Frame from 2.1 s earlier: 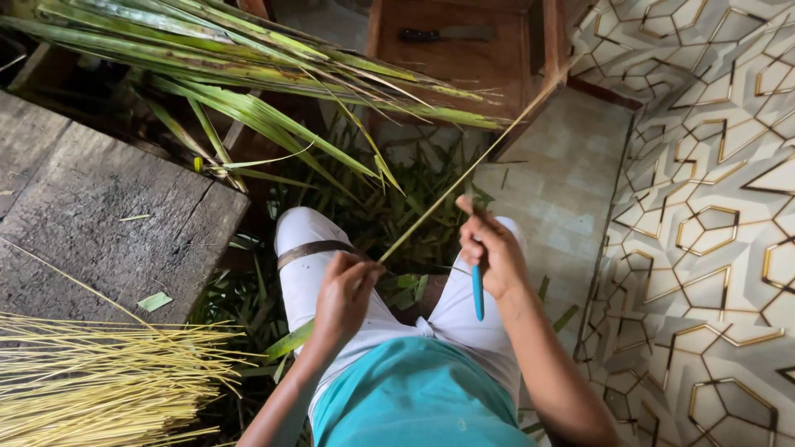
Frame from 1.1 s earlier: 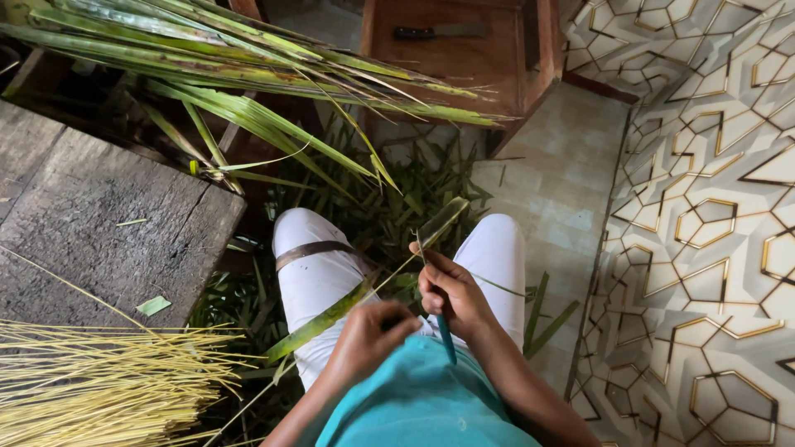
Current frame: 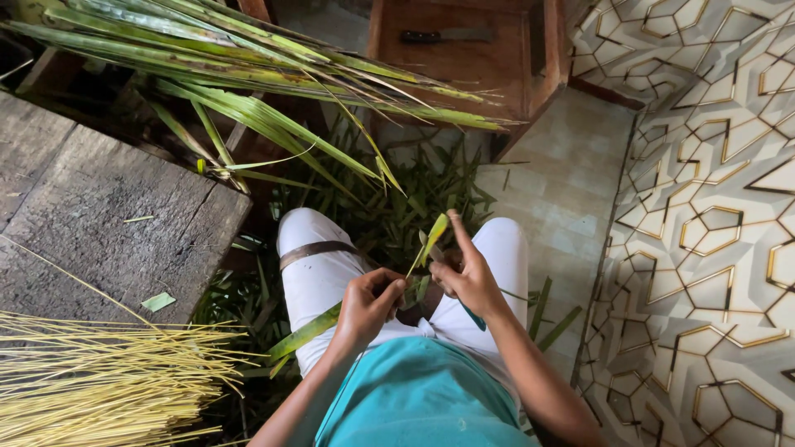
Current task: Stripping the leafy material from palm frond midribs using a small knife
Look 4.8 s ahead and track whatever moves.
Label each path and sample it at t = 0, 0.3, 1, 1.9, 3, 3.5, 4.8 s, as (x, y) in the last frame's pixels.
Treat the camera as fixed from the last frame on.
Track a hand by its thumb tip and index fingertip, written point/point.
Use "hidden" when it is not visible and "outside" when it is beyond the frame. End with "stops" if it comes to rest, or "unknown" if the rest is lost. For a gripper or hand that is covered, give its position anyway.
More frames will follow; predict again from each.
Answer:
small blue-handled knife: (452, 284) (453, 278) (446, 280) (446, 280) (433, 299) (446, 280) (432, 297)
thin palm midrib with leaf remnants: (405, 278) (397, 284) (380, 276) (397, 281) (397, 274) (384, 278) (398, 269)
left hand: (401, 283)/(406, 287) (389, 292)/(395, 297) (380, 281)/(385, 283) (391, 291)/(395, 297) (393, 280)/(395, 285) (382, 287)/(382, 288) (395, 275)/(399, 280)
right hand: (433, 265)/(450, 211) (434, 250)/(434, 221) (436, 243)/(430, 228) (422, 253)/(423, 216) (416, 270)/(410, 263) (429, 242)/(426, 231) (415, 268)/(408, 256)

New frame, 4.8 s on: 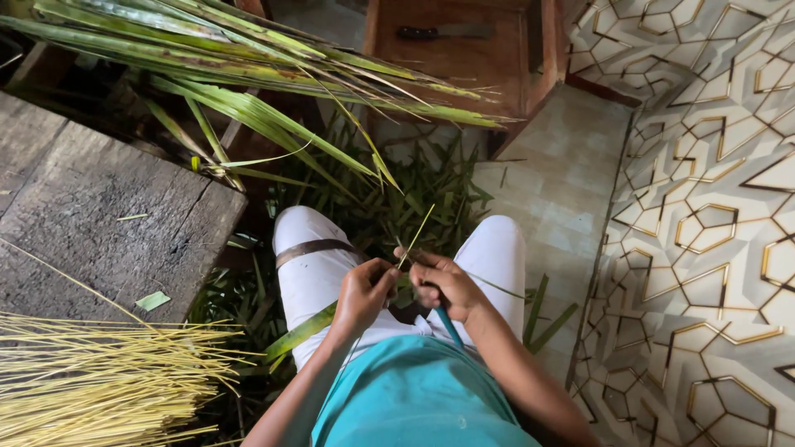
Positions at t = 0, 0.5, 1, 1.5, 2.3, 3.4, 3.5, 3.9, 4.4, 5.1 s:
small blue-handled knife: (431, 296) (456, 267) (446, 277) (432, 312) (423, 313) (438, 291) (436, 292) (426, 307) (427, 301) (432, 289)
thin palm midrib with leaf remnants: (396, 268) (386, 279) (395, 276) (397, 269) (388, 276) (236, 309) (226, 309) hidden hidden hidden
left hand: (394, 274)/(398, 279) (385, 284)/(386, 289) (392, 285)/(392, 284) (392, 270)/(395, 282) (387, 284)/(388, 284) (254, 294)/(264, 292) (239, 300)/(244, 301) (248, 284)/(250, 281) (313, 160)/(315, 154) (291, 106)/(289, 107)
right hand: (414, 267)/(406, 255) (439, 227)/(436, 224) (433, 235)/(428, 229) (406, 283)/(400, 260) (403, 278)/(398, 266) (426, 255)/(414, 242) (424, 256)/(412, 243) (411, 274)/(398, 263) (413, 265)/(419, 278) (424, 263)/(421, 271)

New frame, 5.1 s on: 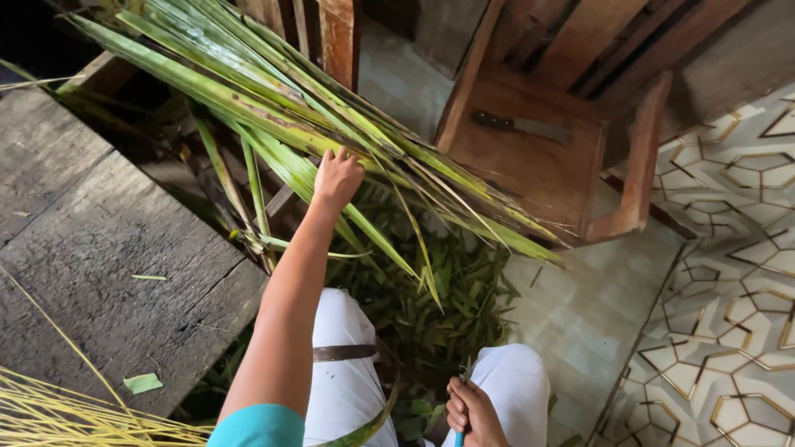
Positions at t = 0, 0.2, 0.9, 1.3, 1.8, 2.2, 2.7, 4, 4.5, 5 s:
small blue-handled knife: (461, 416) (462, 415) (459, 401) (456, 409) (452, 434) (473, 358) outside outside outside outside
long green palm leaflet with brown spots: (311, 140) (311, 140) (310, 142) (316, 149) (368, 229) (505, 427) (517, 427) (552, 386) (583, 327) (603, 332)
left hand: (355, 172)/(353, 172) (353, 172)/(350, 170) (354, 167)/(354, 160) (353, 163)/(356, 153) (440, 275)/(458, 250) (555, 439)/(570, 428) (472, 427)/(503, 399) (424, 443)/(425, 428) outside/(428, 417) outside
right hand: (457, 380)/(451, 388) (460, 379)/(452, 387) (450, 380)/(445, 387) (450, 380)/(443, 387) (451, 387)/(452, 403) (462, 393)/(467, 406) (518, 412)/(511, 431) (463, 440)/(465, 439) outside outside

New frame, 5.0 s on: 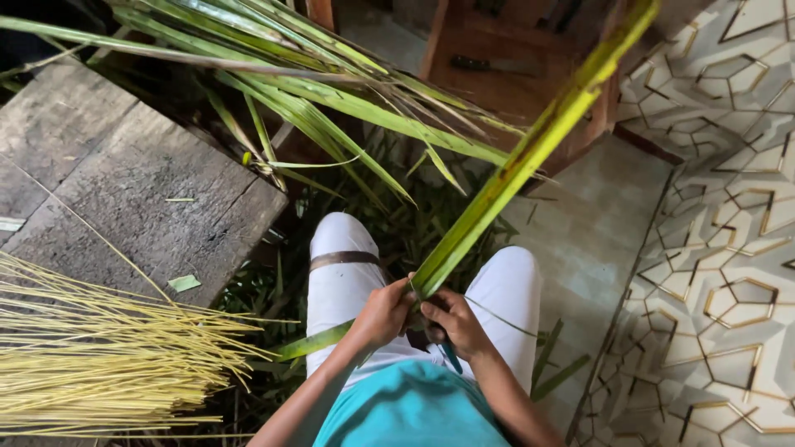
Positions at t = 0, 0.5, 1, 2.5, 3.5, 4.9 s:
small blue-handled knife: (445, 343) (452, 332) (454, 304) (446, 283) (448, 282) (456, 301)
long green palm leaflet with brown spots: (522, 161) (506, 169) (570, 154) (561, 164) (559, 183) (567, 193)
bunch of green palm leaflets: (311, 62) (311, 62) (311, 62) (314, 70) (335, 86) (318, 137)
left hand: (416, 296)/(420, 299) (419, 291)/(420, 305) (431, 273)/(431, 270) (355, 85)/(365, 75) (360, 97)/(358, 101) (349, 157)/(343, 161)
right hand: (419, 300)/(425, 304) (431, 299)/(417, 276) (444, 269)/(443, 274) (437, 266)/(439, 252) (443, 261)/(443, 250) (450, 270)/(448, 257)

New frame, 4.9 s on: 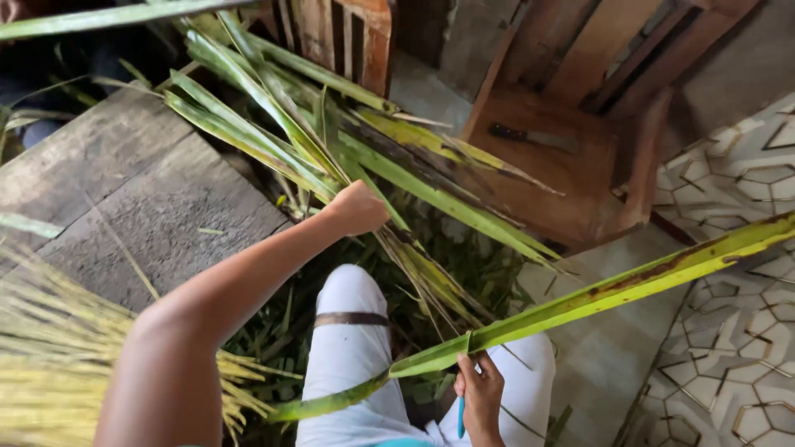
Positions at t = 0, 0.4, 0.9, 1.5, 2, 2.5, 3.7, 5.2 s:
small blue-handled knife: (463, 395) (479, 371) (479, 351) (481, 342) (483, 342) (481, 341) (479, 343) (503, 363)
long green palm leaflet with brown spots: (602, 296) (601, 291) (589, 274) (581, 273) (577, 271) (578, 268) (576, 267) (594, 309)
bunch of green palm leaflets: (342, 192) (374, 158) (377, 125) (338, 135) (327, 140) (331, 151) (321, 145) (271, 197)
left hand: (370, 216)/(363, 219) (415, 185)/(410, 187) (407, 146)/(415, 136) (389, 163)/(392, 155) (340, 195)/(331, 148) (334, 166)/(303, 170) (323, 142)/(316, 150) (289, 195)/(249, 186)
right hand: (460, 357)/(460, 340) (478, 341)/(478, 339) (481, 318)/(481, 311) (484, 314)/(488, 300) (484, 314)/(491, 297) (482, 312)/(488, 296) (479, 314)/(481, 305) (513, 327)/(513, 327)

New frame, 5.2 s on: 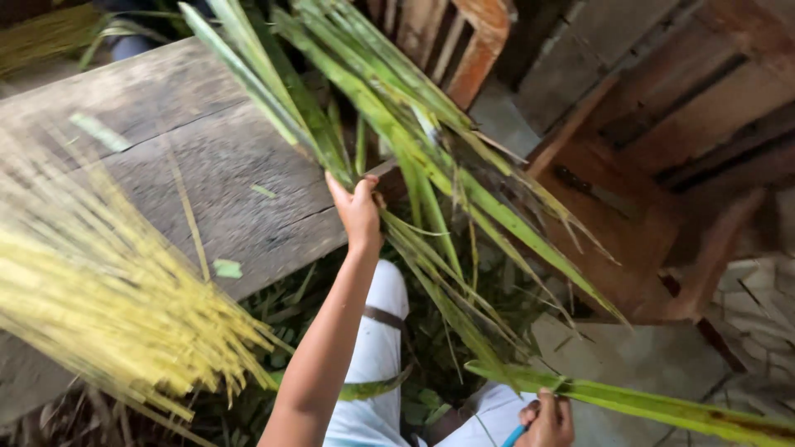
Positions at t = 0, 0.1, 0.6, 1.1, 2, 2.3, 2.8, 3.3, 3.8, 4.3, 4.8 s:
small blue-handled knife: (524, 427) (522, 424) (506, 415) (501, 409) (519, 441) (516, 443) outside (503, 445) outside outside (516, 427)
long green palm leaflet with brown spots: (646, 407) (634, 400) (557, 369) (547, 355) (672, 413) (714, 416) (680, 333) (626, 301) (622, 315) (609, 318) (594, 320)
bunch of green palm leaflets: (348, 180) (314, 197) (82, 331) outside hidden hidden hidden hidden hidden hidden hidden
left hand: (368, 184)/(330, 163) (332, 199)/(290, 176) (108, 311)/(55, 319) outside (421, 343)/(422, 306) (488, 384)/(511, 363) (493, 397)/(495, 380) (492, 389)/(481, 392) (490, 390)/(480, 391) (473, 398)/(467, 400) (473, 401)/(469, 398)
right hand: (545, 393)/(545, 393) (547, 386)/(546, 395) (524, 377)/(525, 370) (524, 362)/(522, 364) (537, 390)/(535, 401) (526, 394)/(520, 399) (511, 410)/(506, 417) (496, 392)/(496, 392) (492, 403)/(497, 399) (508, 400)/(512, 387) (524, 380)/(531, 366)

